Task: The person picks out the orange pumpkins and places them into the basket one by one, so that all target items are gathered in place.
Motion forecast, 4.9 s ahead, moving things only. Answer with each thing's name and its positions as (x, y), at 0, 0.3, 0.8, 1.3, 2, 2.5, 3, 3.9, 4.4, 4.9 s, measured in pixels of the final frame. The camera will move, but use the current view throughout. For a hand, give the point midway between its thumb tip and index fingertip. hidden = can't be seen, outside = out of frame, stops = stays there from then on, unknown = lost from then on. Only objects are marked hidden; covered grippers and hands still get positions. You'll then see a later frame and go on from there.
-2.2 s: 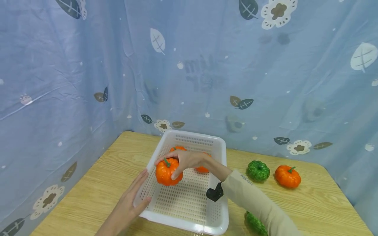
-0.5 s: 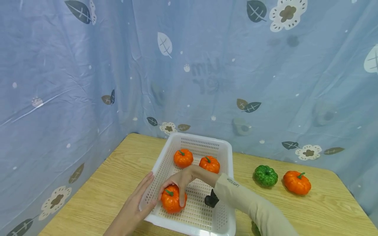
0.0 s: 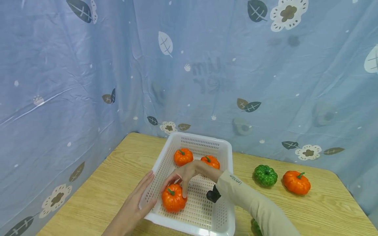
right hand: (173, 195) (173, 195) (172, 194) (176, 181) (195, 161) (231, 173) (267, 185) (308, 170) (302, 167) (302, 177)

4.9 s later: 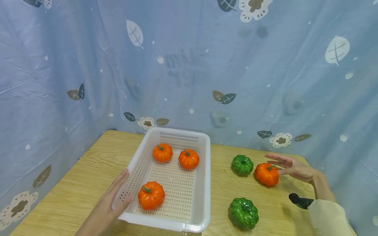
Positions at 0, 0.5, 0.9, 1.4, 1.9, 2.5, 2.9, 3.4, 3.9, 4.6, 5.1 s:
large orange pumpkin: (266, 175) (266, 175) (266, 174) (266, 175) (267, 172) (273, 177) (272, 182) (267, 183) (253, 181) (219, 179) (191, 186)
right hand: (274, 164) (269, 167) (266, 167) (267, 172) (269, 169) (273, 173) (271, 174) (265, 173) (252, 172) (220, 170) (192, 180)

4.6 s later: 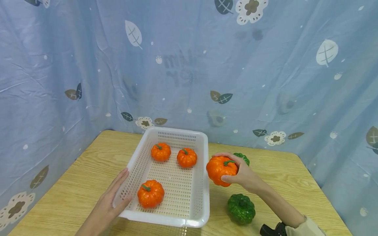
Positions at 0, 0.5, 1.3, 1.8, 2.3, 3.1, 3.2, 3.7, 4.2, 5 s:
large orange pumpkin: (222, 171) (195, 179) (179, 182) (174, 190) (178, 192) (181, 193) stops
right hand: (218, 167) (191, 177) (175, 184) (172, 192) (176, 195) (179, 197) (179, 197) (181, 200) (180, 200) (181, 197)

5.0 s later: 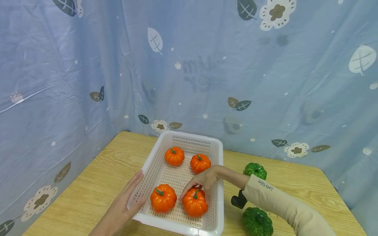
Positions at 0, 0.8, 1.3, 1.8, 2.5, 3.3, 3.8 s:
left hand: (146, 187) (146, 187) (146, 188) (145, 178) (184, 169) (186, 170) (187, 171)
right hand: (194, 204) (194, 201) (201, 180) (235, 175) (267, 173) (263, 175) (260, 174)

